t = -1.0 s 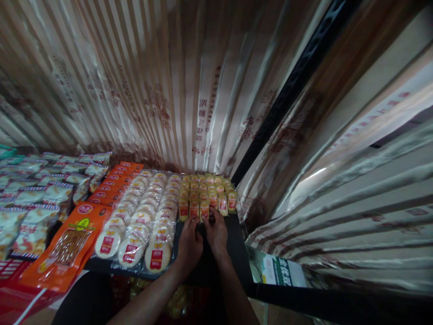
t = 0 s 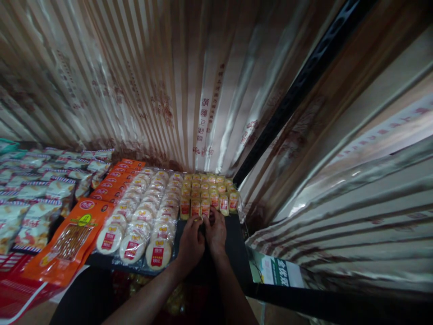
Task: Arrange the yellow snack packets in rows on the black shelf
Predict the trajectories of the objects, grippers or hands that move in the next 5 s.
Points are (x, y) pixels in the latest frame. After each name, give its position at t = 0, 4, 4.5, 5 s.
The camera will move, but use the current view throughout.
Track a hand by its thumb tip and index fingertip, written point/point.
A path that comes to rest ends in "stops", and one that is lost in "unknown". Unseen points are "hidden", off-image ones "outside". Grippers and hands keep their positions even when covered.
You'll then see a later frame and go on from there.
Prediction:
left hand: (196, 235)/(203, 222) (151, 289)/(154, 288) (151, 317)/(158, 307) (153, 316)/(162, 308)

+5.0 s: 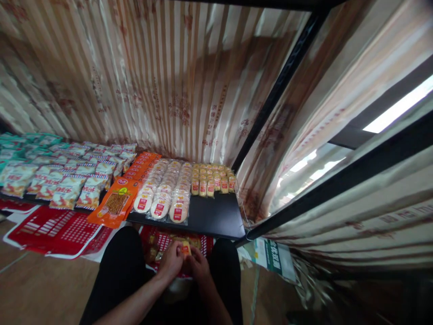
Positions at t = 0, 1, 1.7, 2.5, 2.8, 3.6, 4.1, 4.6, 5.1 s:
yellow snack packet with red label: (185, 250) (194, 254) (199, 242) (205, 223) (208, 220) (217, 213) (220, 209) (221, 204) (222, 199)
left hand: (177, 251)/(182, 249) (189, 257)/(191, 247) (197, 252)/(200, 244) (204, 231)/(202, 235) (206, 230)/(205, 231) (210, 223)/(212, 218) (215, 219)/(219, 214) (217, 214)/(218, 207) (218, 209)/(220, 205)
right hand: (186, 254)/(184, 248) (202, 255)/(193, 252) (208, 239)/(201, 236) (207, 227)/(206, 217) (210, 224)/(207, 222) (220, 219)/(219, 212) (223, 215)/(223, 210) (224, 209)/(224, 206) (226, 203)/(223, 201)

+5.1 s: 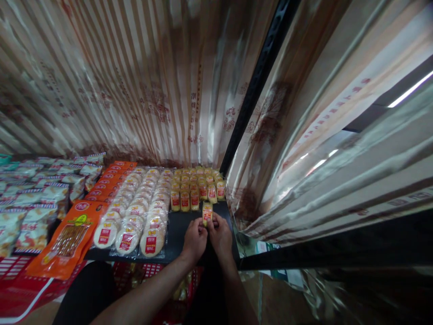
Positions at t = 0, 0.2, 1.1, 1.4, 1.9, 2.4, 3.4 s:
yellow snack packet with red label: (207, 214) (207, 212) (205, 200) stops
left hand: (202, 229)/(206, 221) (202, 226)/(205, 218) (201, 222)/(203, 210) stops
right hand: (212, 219)/(210, 215) (212, 217)/(210, 213) (208, 206)/(209, 201) stops

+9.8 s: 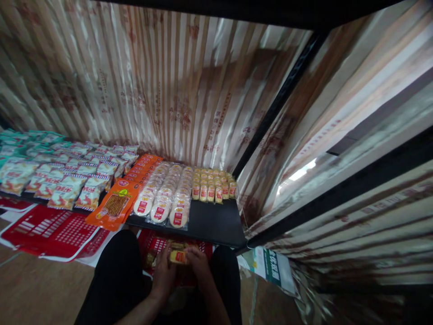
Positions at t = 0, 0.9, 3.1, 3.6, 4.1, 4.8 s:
yellow snack packet with red label: (179, 257) (198, 234) (230, 195) stops
left hand: (170, 263)/(172, 247) (196, 245)/(193, 237) (230, 201)/(228, 201) (227, 204)/(230, 202) stops
right hand: (186, 253)/(184, 254) (199, 236)/(198, 232) unknown

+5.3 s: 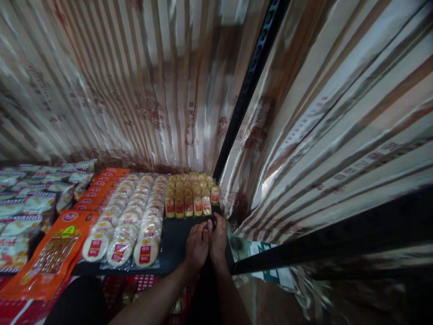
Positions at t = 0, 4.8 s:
right hand: (212, 221)/(213, 213) (149, 284)/(145, 280)

